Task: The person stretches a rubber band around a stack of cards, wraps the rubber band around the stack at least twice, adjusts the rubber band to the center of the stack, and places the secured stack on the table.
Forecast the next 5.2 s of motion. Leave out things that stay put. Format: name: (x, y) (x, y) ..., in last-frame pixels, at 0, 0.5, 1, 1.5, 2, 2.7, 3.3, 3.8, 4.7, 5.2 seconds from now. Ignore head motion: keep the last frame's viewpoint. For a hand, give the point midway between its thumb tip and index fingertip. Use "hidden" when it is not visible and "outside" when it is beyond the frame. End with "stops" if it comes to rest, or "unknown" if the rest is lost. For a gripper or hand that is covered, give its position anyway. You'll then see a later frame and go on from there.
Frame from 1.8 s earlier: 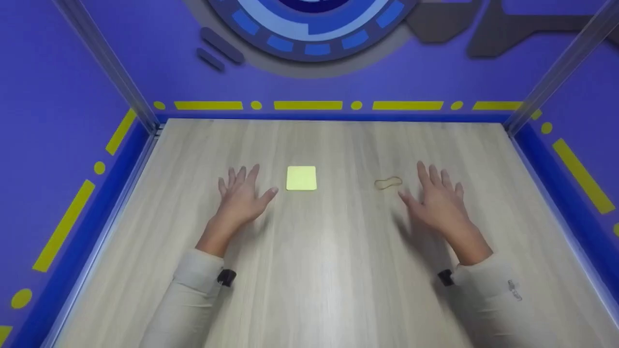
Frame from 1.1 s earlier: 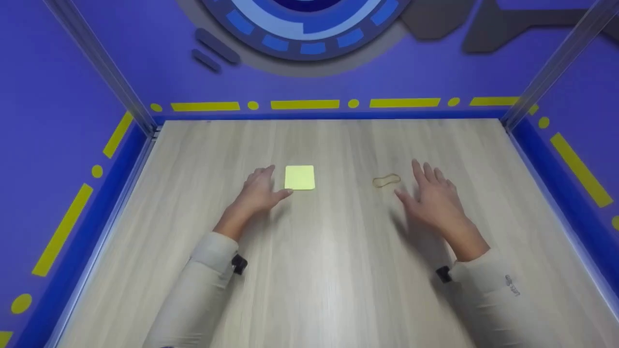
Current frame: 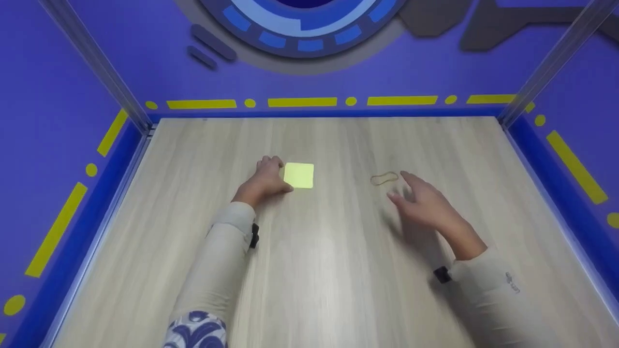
stack of yellow cards: (299, 175) (299, 175) (297, 173) (298, 173) (297, 172) (296, 171) (300, 170) (301, 170) (312, 166) (319, 166)
tan rubber band: (384, 178) (384, 178) (384, 178) (384, 178) (384, 178) (384, 178) (384, 178) (382, 179) (374, 176) (361, 177)
left hand: (292, 180) (296, 179) (293, 179) (293, 178) (289, 177) (289, 169) (293, 165) (294, 160) (304, 157) (310, 158)

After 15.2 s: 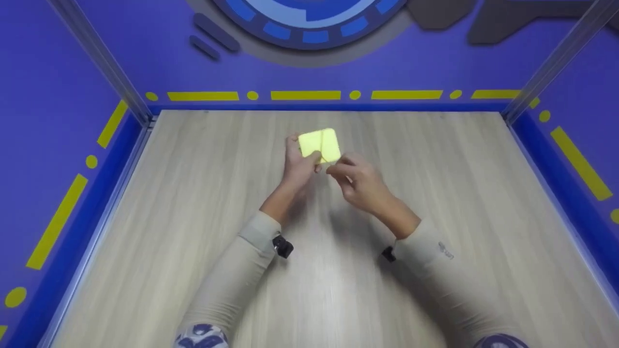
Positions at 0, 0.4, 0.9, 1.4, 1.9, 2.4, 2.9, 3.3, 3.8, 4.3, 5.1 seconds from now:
stack of yellow cards: (320, 146) (324, 141) (333, 155) (336, 165) (339, 172) (337, 171) (335, 166) (335, 161) (335, 163) (335, 164) (330, 152)
tan rubber band: (322, 147) (326, 145) (336, 155) (339, 165) (344, 171) (343, 170) (341, 167) (343, 162) (342, 164) (342, 167) (339, 152)
left hand: (315, 148) (320, 145) (331, 154) (335, 162) (339, 168) (337, 168) (333, 163) (334, 158) (335, 156) (332, 154) (325, 147)
right hand: (335, 174) (341, 161) (342, 164) (350, 165) (357, 161) (357, 161) (355, 156) (353, 161) (349, 162) (347, 155) (335, 173)

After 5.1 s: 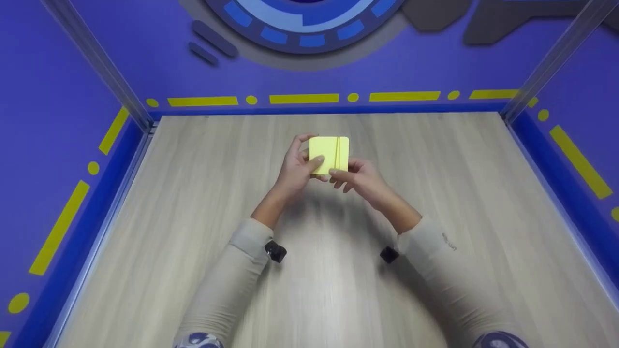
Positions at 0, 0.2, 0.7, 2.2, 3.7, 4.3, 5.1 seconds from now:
stack of yellow cards: (329, 155) (330, 156) (325, 154) (330, 151) (329, 151) (330, 153) (341, 166)
tan rubber band: (338, 155) (338, 155) (335, 152) (339, 150) (337, 150) (338, 152) (348, 167)
left hand: (323, 150) (323, 151) (321, 151) (320, 147) (317, 147) (320, 149) (333, 159)
right hand: (334, 175) (333, 176) (338, 175) (344, 172) (339, 172) (347, 165) (347, 156)

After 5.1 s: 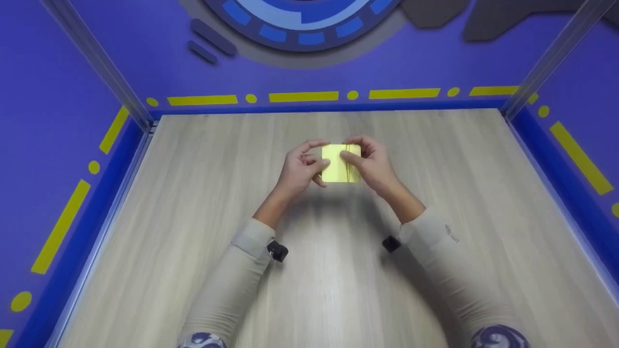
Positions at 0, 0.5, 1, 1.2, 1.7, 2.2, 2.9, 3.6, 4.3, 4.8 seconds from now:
stack of yellow cards: (340, 163) (339, 165) (341, 169) (342, 168) (342, 166) (343, 165) (345, 167) (343, 164) (346, 164) (339, 151)
tan rubber band: (348, 164) (347, 166) (348, 170) (347, 169) (348, 167) (349, 166) (350, 169) (348, 166) (351, 166) (342, 151)

